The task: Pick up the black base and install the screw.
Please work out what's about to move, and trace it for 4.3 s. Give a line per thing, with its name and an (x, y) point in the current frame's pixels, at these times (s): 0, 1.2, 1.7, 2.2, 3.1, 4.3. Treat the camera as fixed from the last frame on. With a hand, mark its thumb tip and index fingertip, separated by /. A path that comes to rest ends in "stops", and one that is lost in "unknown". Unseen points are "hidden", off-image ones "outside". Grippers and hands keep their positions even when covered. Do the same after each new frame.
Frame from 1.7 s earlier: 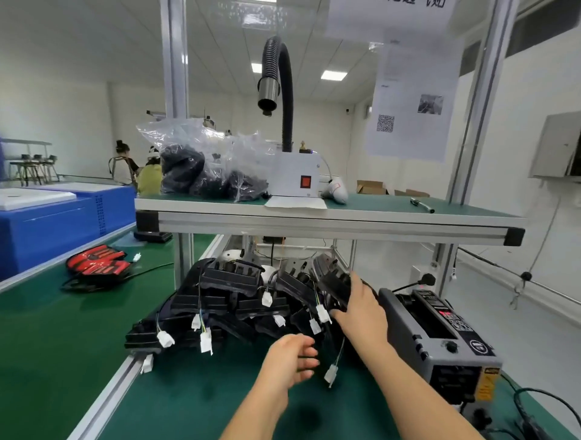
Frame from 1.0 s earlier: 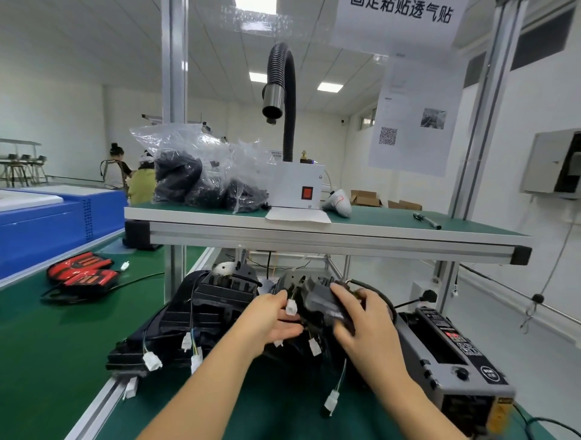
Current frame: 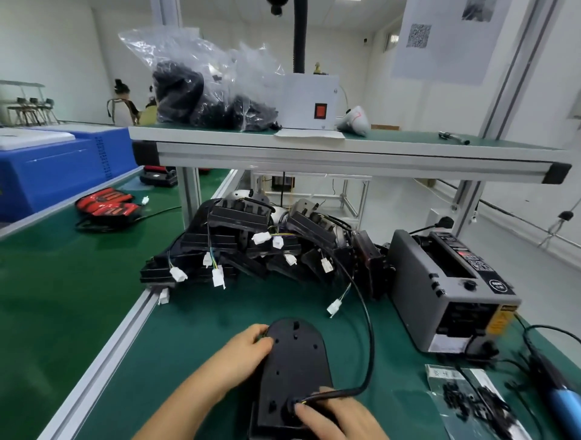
black plastic base with cable: (294, 379) (313, 404) (323, 411) (323, 412) (315, 403) (314, 409)
small black cable clamp: hidden hidden hidden hidden (344, 424) outside
left hand: (271, 335)/(278, 329) outside/(329, 432) outside/(335, 433) outside/(335, 439) (339, 430)/(356, 405) outside
right hand: (311, 431)/(300, 407) outside/(345, 433) (433, 419)/(429, 412) (484, 427)/(485, 417) (344, 428)/(345, 421) outside

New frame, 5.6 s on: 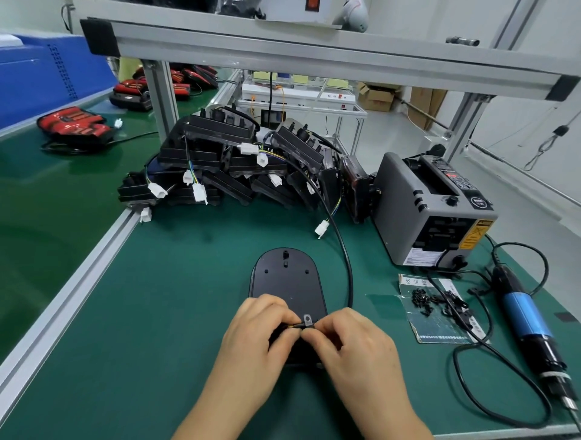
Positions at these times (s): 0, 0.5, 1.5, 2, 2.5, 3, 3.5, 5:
small black cable clamp: (308, 321) (299, 326) (304, 317) (305, 320) (305, 321) (305, 320) (304, 320) (300, 331)
small black screw: hidden hidden hidden hidden hidden (381, 308) (306, 321) (305, 326)
left hand: (297, 328)/(301, 330) (288, 317)/(301, 319) (305, 319)/(309, 332) (305, 325)/(302, 332) (305, 325)/(302, 334) (305, 324)/(303, 331) (306, 326)/(302, 328) (289, 334)/(297, 334)
right hand: (297, 332)/(315, 339) (300, 334)/(309, 326) (302, 319)/(302, 321) (313, 314)/(314, 322) (431, 314)/(429, 308) (382, 313)/(384, 314) (302, 320)/(311, 327) (301, 326)/(310, 328)

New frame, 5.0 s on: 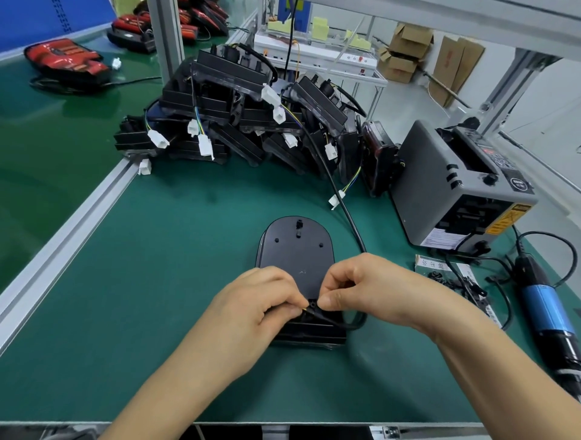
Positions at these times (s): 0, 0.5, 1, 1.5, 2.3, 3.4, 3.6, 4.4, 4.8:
blue and black electric screwdriver: (548, 318) (548, 318) (548, 318) (548, 318) (548, 318) (551, 317) (544, 306) (459, 297) (453, 298)
right hand: (312, 301)/(322, 304) (310, 299)/(319, 300) (303, 302)/(317, 297) (304, 300)/(313, 293) (324, 287)/(320, 289) (536, 267)/(546, 254) (556, 265)/(557, 246) (465, 247)/(493, 231) (455, 265)/(472, 279)

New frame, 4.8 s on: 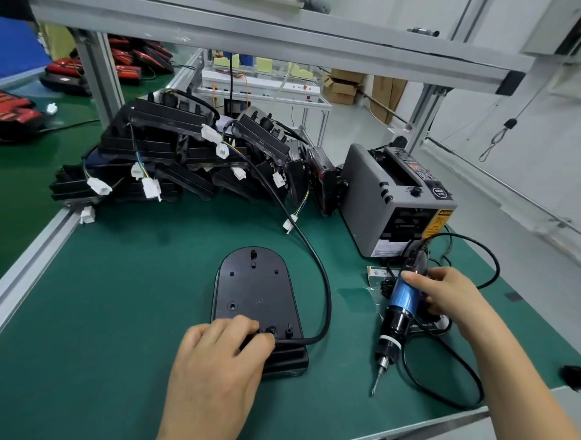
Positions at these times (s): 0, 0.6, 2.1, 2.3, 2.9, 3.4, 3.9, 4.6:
blue and black electric screwdriver: (403, 302) (428, 297) (416, 258) (381, 237) (316, 216) (301, 213) (273, 212) (265, 215)
right hand: (400, 271)/(418, 281) (416, 275)/(419, 288) (433, 217)/(413, 223) (404, 195)/(386, 197) (338, 175)/(334, 170) (321, 171)/(317, 168) (293, 173)/(289, 168) (284, 182)/(279, 171)

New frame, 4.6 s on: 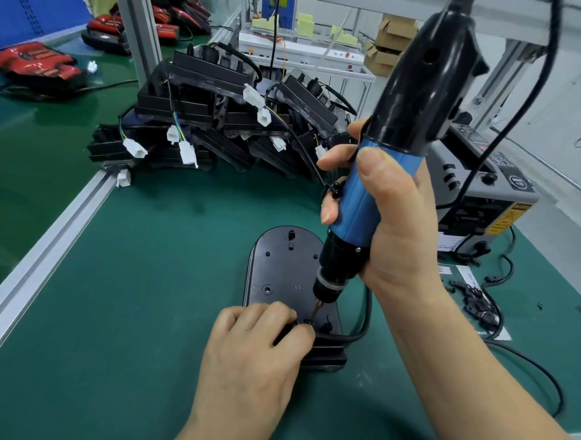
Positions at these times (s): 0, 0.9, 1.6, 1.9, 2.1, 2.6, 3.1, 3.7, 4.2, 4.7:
blue and black electric screwdriver: (367, 195) (532, 263) (497, 301) (495, 300) (496, 305) (496, 311) stops
left hand: (292, 332)/(306, 333) (306, 330)/(299, 336) (306, 332)/(300, 336) (307, 331)/(300, 337) (307, 331)/(301, 336) (307, 334)/(302, 337) (308, 334)/(303, 339) (307, 334)/(302, 338) (306, 333)/(301, 337) (313, 340)/(310, 342)
right hand: (355, 153)/(347, 139) (554, 214)/(511, 215) (494, 262)/(493, 278) (495, 266)/(497, 281) (496, 270)/(498, 286) (487, 271)/(506, 292) (505, 231)/(498, 233) (476, 215)/(483, 224) (479, 215)/(479, 218) (462, 228)/(461, 236)

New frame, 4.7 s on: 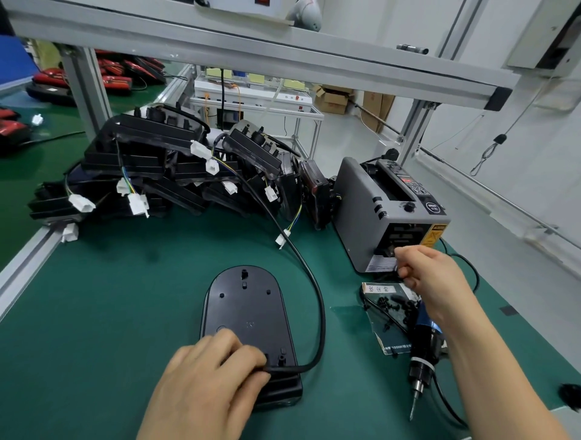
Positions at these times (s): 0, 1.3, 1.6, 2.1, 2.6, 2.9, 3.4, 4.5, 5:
small piece of clear tape: (394, 257) (231, 316) (229, 327) (225, 332) (227, 330) (225, 333) hidden (228, 328) (228, 328)
left hand: (264, 376)/(264, 378) (216, 316)/(224, 321) (205, 324)/(215, 299) (209, 332)/(210, 295) (191, 352)/(221, 330) (176, 365)/(213, 340) (181, 363)/(218, 326) (189, 166)/(194, 141) (164, 252)/(158, 261)
right hand: (394, 251)/(393, 258) (232, 311)/(236, 318) (225, 321)/(230, 328) (219, 323)/(223, 332) (220, 316)/(226, 326) (218, 316)/(224, 326) (247, 308)/(236, 304) (309, 263)/(308, 258) (297, 273)/(291, 266)

